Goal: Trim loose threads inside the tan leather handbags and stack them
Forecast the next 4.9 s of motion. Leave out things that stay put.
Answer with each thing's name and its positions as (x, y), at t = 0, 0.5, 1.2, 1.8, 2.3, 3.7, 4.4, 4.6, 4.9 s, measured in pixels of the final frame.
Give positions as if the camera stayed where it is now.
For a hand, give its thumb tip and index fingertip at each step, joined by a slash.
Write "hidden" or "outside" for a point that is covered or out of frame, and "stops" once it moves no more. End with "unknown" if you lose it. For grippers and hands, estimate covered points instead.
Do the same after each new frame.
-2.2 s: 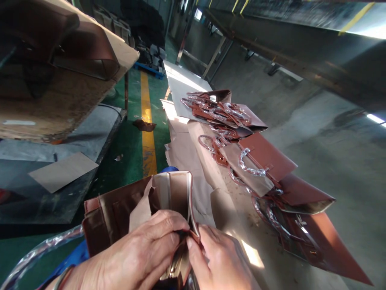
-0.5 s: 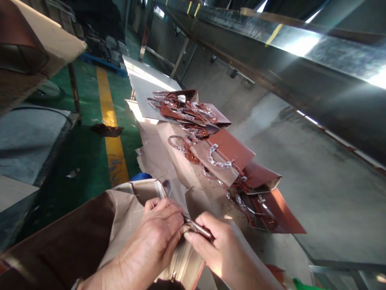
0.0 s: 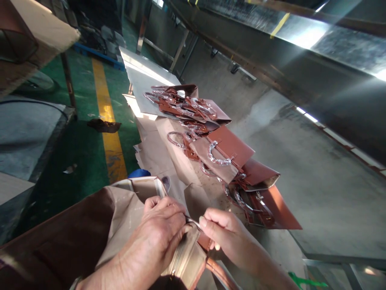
tan leather handbag with beige lining: (121, 234) (124, 231) (125, 234) (123, 234) (121, 238) (112, 235) (120, 269) stops
left hand: (186, 223)/(187, 231) (183, 219)/(186, 229) (185, 226)/(186, 234) (186, 225)/(188, 233) (182, 234)/(188, 243) (180, 219)/(174, 231) (169, 208)/(167, 215) stops
right hand: (200, 216)/(211, 234) (210, 217)/(197, 216) (198, 225)/(211, 244) (199, 230)/(196, 224) (189, 245)/(199, 252) (187, 232)/(201, 249) (195, 235)/(214, 251) stops

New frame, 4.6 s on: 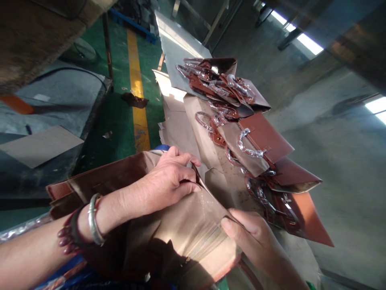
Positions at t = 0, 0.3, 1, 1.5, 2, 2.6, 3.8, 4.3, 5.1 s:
tan leather handbag with beige lining: (151, 227) (151, 228) (145, 230) (110, 250) (145, 216) (148, 213) (128, 216) (125, 213) (127, 210)
left hand: (198, 185)/(193, 191) (198, 185)/(192, 193) (194, 183)/(173, 188) (167, 180)/(134, 187) (183, 169)/(167, 165) (188, 169)/(178, 167) (167, 154)/(156, 156) (163, 152)/(151, 156) (161, 149)/(149, 154)
right hand: (222, 219)/(240, 239) (222, 219)/(240, 238) (224, 227)/(249, 246) (217, 221)/(224, 226) (218, 204)/(215, 205) (209, 186)/(225, 202) (193, 180)/(212, 193) (191, 178)/(211, 190) (190, 174)/(209, 187)

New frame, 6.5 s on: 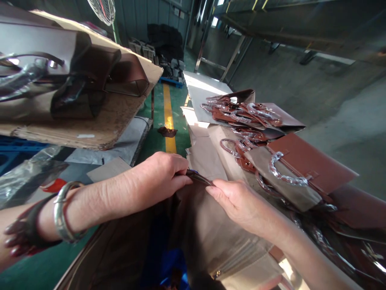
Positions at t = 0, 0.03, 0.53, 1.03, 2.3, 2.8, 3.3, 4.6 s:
tan leather handbag with beige lining: (175, 234) (175, 234) (175, 232) (180, 233) (173, 234) (182, 244) (189, 253) (178, 258)
left hand: (187, 178)/(180, 183) (187, 178)/(181, 183) (187, 175)/(174, 177) (191, 175)/(181, 182) (58, 243)/(72, 190) unknown
right hand: (208, 188)/(222, 203) (208, 188)/(222, 203) (206, 186)/(221, 201) (210, 181)/(219, 192) (217, 168)/(233, 188) unknown

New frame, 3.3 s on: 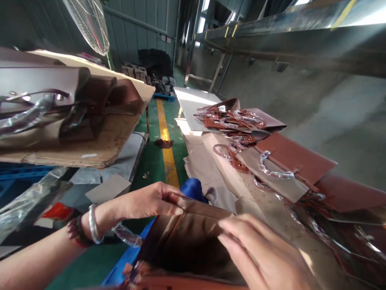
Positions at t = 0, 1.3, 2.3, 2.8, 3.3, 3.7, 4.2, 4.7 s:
tan leather handbag with beige lining: (190, 246) (181, 253) (178, 262) (181, 263) (183, 263) (187, 262) (188, 260) (187, 258)
left hand: (186, 216)/(187, 215) (180, 216)/(190, 209) (181, 209)/(192, 204) (181, 208)/(191, 201) (187, 209)/(191, 204) (185, 205)/(190, 202) (183, 207)/(190, 206) (184, 202)/(189, 202)
right hand: (224, 234)/(211, 224) (189, 214)/(191, 214) (186, 215)/(186, 219) (187, 212)/(192, 216) (188, 210)/(196, 215) (198, 212)/(204, 220) (197, 209)/(205, 217) (197, 211)/(203, 220)

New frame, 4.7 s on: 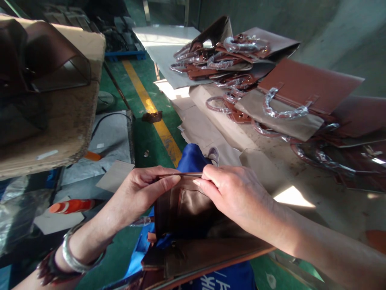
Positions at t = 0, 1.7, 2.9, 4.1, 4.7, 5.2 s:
tan leather handbag with beige lining: (198, 230) (195, 222) (201, 219) (203, 230) (200, 231) (203, 246)
right hand: (200, 181)/(208, 188) (195, 175)/(205, 179) (212, 175)/(214, 172) (224, 186)/(229, 195) (226, 184)/(231, 191) (216, 191)/(227, 200)

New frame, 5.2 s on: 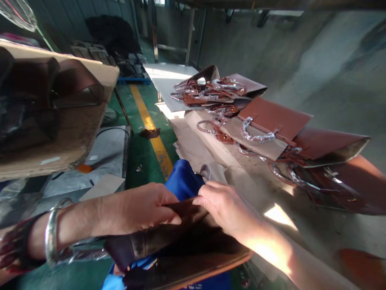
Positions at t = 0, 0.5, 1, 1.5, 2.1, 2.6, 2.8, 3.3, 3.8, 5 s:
tan leather handbag with beige lining: (178, 246) (174, 240) (162, 214) (180, 240) (165, 233) (163, 228) (164, 227) (169, 228) (172, 231) (175, 233)
left hand: (182, 222)/(170, 233) (192, 207)/(191, 221) (177, 182)/(175, 188) (170, 215)/(159, 228) (168, 201)/(166, 211) (167, 198)/(166, 209) (168, 198)/(169, 209) (178, 190)/(179, 194) (185, 191)/(183, 190) (186, 191)/(182, 198)
right hand: (195, 197)/(205, 207) (199, 197)/(201, 207) (190, 229)/(200, 240) (243, 221)/(240, 231) (190, 183)/(195, 186) (185, 181)/(190, 181) (183, 179)/(181, 174) (182, 180)/(180, 183) (184, 180)/(186, 187) (197, 177)/(197, 178)

